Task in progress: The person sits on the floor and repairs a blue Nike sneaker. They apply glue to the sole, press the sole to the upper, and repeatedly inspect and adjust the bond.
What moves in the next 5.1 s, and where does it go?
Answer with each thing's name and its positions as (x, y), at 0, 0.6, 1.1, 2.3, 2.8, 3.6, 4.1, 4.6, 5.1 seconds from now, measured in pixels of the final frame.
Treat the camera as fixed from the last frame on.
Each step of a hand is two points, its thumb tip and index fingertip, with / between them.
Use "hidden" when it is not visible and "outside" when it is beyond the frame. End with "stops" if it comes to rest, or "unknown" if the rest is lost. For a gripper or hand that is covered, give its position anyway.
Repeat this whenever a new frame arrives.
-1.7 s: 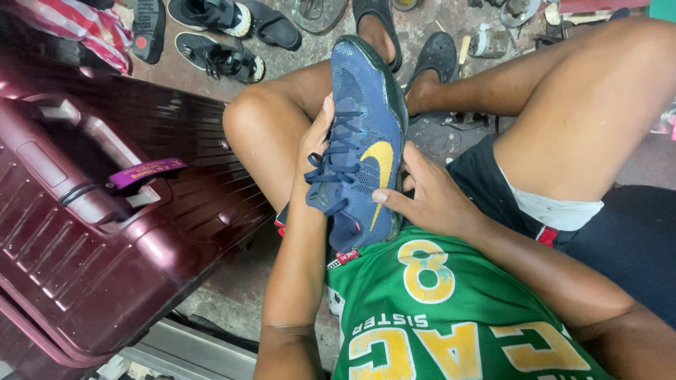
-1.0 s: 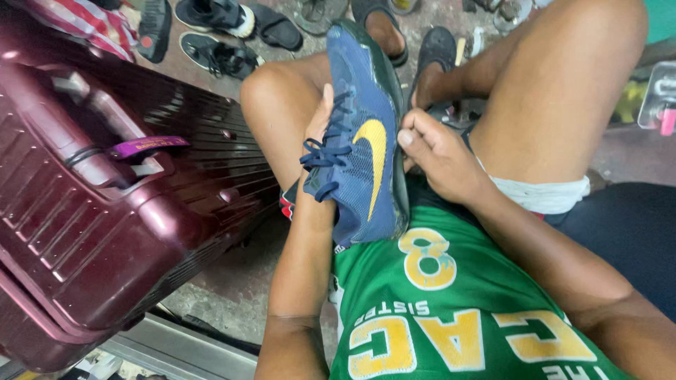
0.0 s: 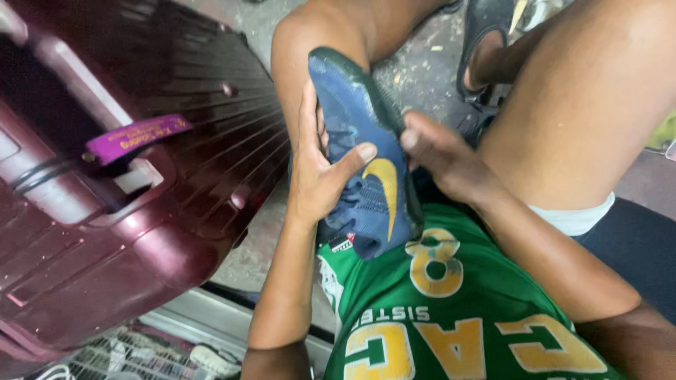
blue Nike sneaker with yellow swoosh: (363, 156) (368, 149) (400, 121) (416, 140) (463, 123) (455, 113) (442, 116) (423, 104) (445, 75)
left hand: (374, 149)/(313, 72) (362, 133)/(312, 67) (384, 176)/(348, 64) (322, 112)/(336, 53) (375, 27)/outside (364, 11)/(389, 4) (351, 15)/(397, 14) (300, 56)/(318, 51) (317, 41)/(303, 36)
right hand: (402, 132)/(395, 142) (427, 128)/(388, 119) (465, 100)/(400, 103) (484, 148)/(413, 118) (468, 119)/(405, 130) (436, 118)/(413, 137) (414, 123)/(393, 144) (453, 97)/(400, 117) (497, 75)/(450, 58)

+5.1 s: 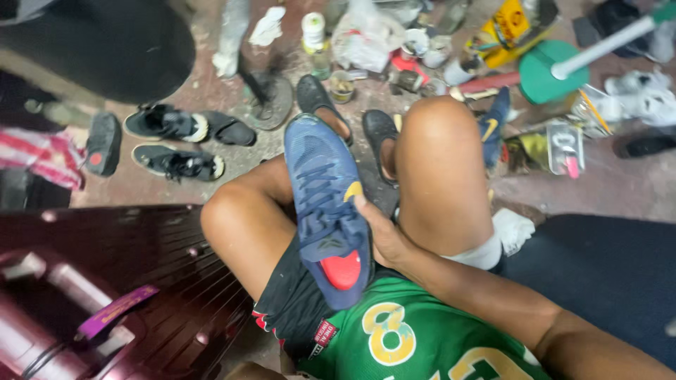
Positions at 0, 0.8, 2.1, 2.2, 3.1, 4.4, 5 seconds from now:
blue Nike sneaker with yellow swoosh: (328, 206) (328, 144) (293, 156) (292, 158) (334, 174) (327, 184) (324, 186)
left hand: (211, 250)/(203, 248) (326, 194)/(330, 184) (298, 170)/(291, 166) (299, 170)/(292, 164) (330, 203)/(329, 184) (344, 202)/(327, 197) (345, 206)/(323, 201)
right hand: (358, 195)/(329, 192) (377, 170)/(349, 148) (414, 157)/(393, 141) (408, 168)/(392, 156) (400, 213)/(396, 209) (401, 157)/(403, 159) (392, 134)/(394, 122)

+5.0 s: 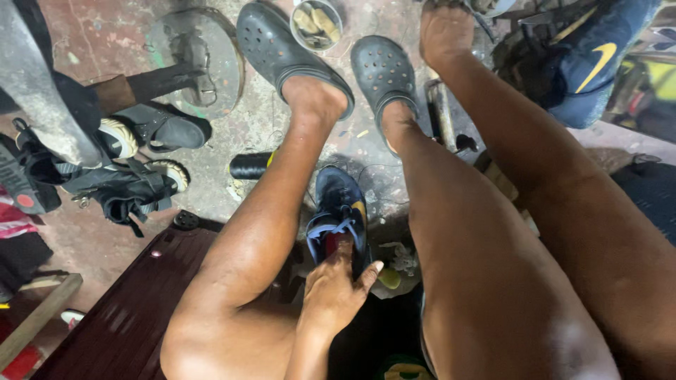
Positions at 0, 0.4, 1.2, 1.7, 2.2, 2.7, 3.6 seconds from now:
blue Nike sneaker with yellow swoosh: (339, 220) (338, 213) (341, 215) (348, 190) (340, 196) (329, 185) (329, 185)
small greenish bottle with cream cap: hidden hidden hidden hidden (383, 72) (386, 144) (390, 150)
left hand: (378, 264)/(345, 238) (378, 261)/(344, 233) (382, 263)/(353, 235) (391, 273)/(363, 220) (395, 271)/(369, 227) (399, 142)/(377, 108) (401, 159)/(386, 115)
right hand: (430, 27)/outside (417, 41)/(416, 50) (287, 43)/(299, 40) (266, 91)/(278, 79) (383, 78)/(396, 61) (394, 152)/(389, 126) (393, 148)/(399, 130)

